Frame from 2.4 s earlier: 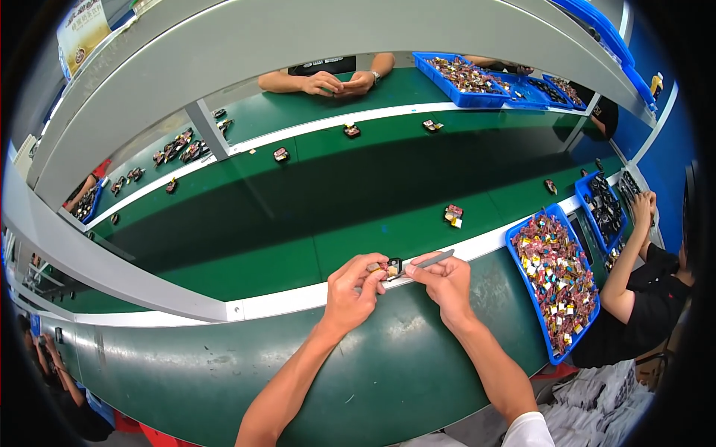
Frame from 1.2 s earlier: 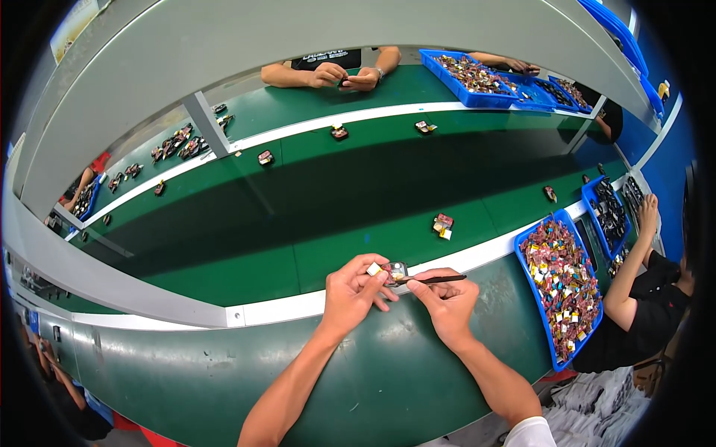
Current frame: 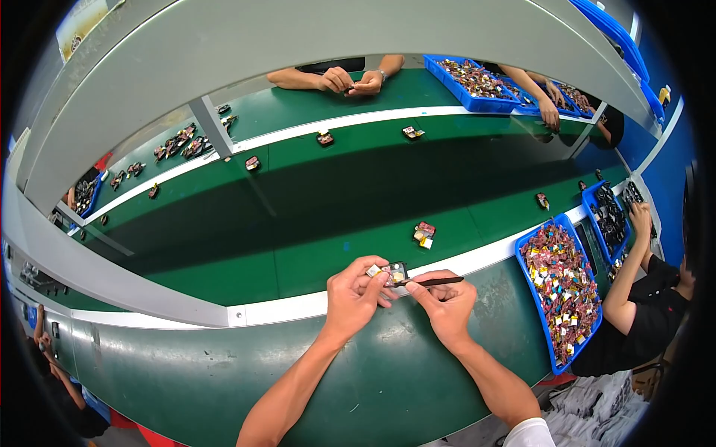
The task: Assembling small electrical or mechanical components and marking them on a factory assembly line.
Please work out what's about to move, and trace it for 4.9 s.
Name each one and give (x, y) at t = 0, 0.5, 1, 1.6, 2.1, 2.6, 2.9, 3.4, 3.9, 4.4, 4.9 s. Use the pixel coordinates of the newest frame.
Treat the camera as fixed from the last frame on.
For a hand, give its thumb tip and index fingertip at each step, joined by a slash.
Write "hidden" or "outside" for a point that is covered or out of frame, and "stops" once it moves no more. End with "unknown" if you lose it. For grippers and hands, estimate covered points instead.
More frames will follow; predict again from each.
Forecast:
black tweezers: (432, 282) (430, 281) (426, 293) (415, 292) (435, 270) (431, 268) (436, 264) (434, 273) stops
small black wired component: (392, 274) (390, 275) (391, 278) (388, 276) (294, 212) (276, 246) stops
small black wired component: (424, 234) (424, 234) (424, 234) (424, 234) (424, 234) (397, 252) (384, 266) (409, 289) (406, 286) (408, 288) (409, 292)
left hand: (385, 273)/(387, 263) (382, 274)/(386, 264) (388, 276)/(390, 267) (376, 271)/(376, 261) (303, 221)/(298, 213) (369, 240)/(373, 234) (353, 248)/(351, 244) (381, 268)/(377, 269) (382, 273)/(383, 265) (386, 274)/(386, 267) (386, 273)/(389, 270)
right hand: (412, 283)/(416, 280) (410, 287)/(415, 279) (408, 292)/(410, 287) (404, 291)/(405, 288) (417, 272)/(444, 297) (415, 272)/(442, 296) (420, 270)/(430, 280) (414, 278)/(418, 271) stops

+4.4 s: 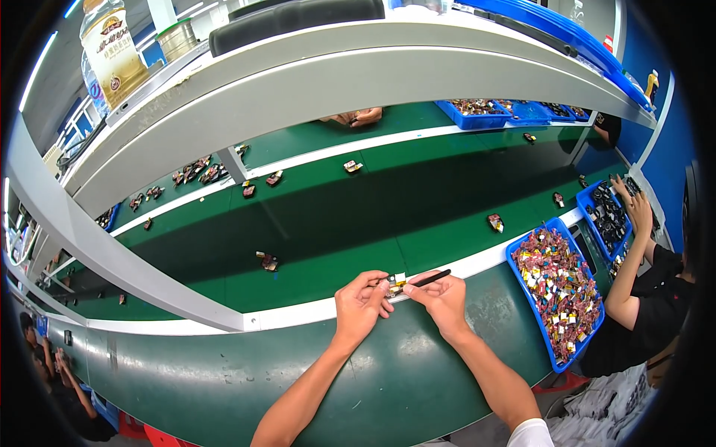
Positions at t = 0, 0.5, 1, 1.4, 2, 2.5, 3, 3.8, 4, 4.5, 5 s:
black tweezers: (426, 280) (427, 282) (424, 287) (423, 288) (423, 286) (417, 295) (415, 298) (411, 297) (419, 284) (412, 288) (411, 289)
small black wired component: (394, 284) (395, 287) (393, 287) (391, 284) (393, 286) (394, 287) (394, 288) (380, 279) (300, 249) (261, 259) (261, 259)
small black wired component: (496, 223) (496, 223) (496, 223) (496, 223) (496, 223) (496, 223) (496, 223) (496, 223) (496, 223) (496, 223) (435, 250)
left hand: (386, 283)/(387, 276) (386, 282)/(390, 279) (386, 282)/(388, 278) (383, 281)/(386, 276) (383, 283)/(386, 277) (385, 283)/(388, 277) (386, 284)/(389, 279) (371, 275)/(371, 272) (288, 242)/(286, 241) (418, 232)/(416, 227) (413, 244)/(409, 243)

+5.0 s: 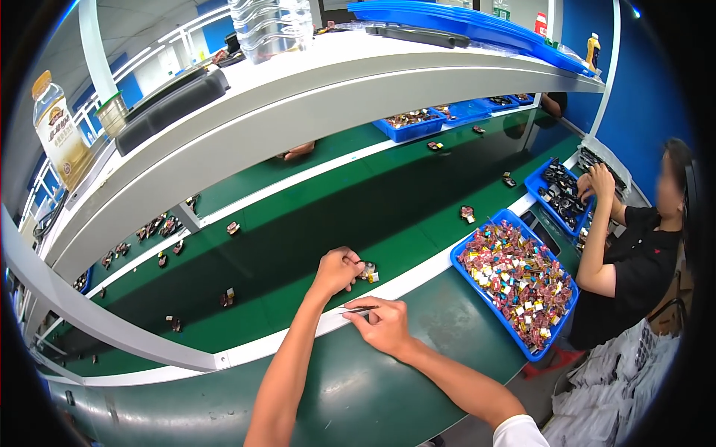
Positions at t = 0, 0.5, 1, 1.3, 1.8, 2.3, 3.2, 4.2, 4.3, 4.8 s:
black tweezers: (359, 310) (371, 299) (371, 304) stops
small black wired component: (367, 272) (312, 309) (308, 312) (311, 313) (313, 312) stops
left hand: (360, 265)/(356, 265) (319, 302)/(322, 297) (330, 306)/(333, 298) stops

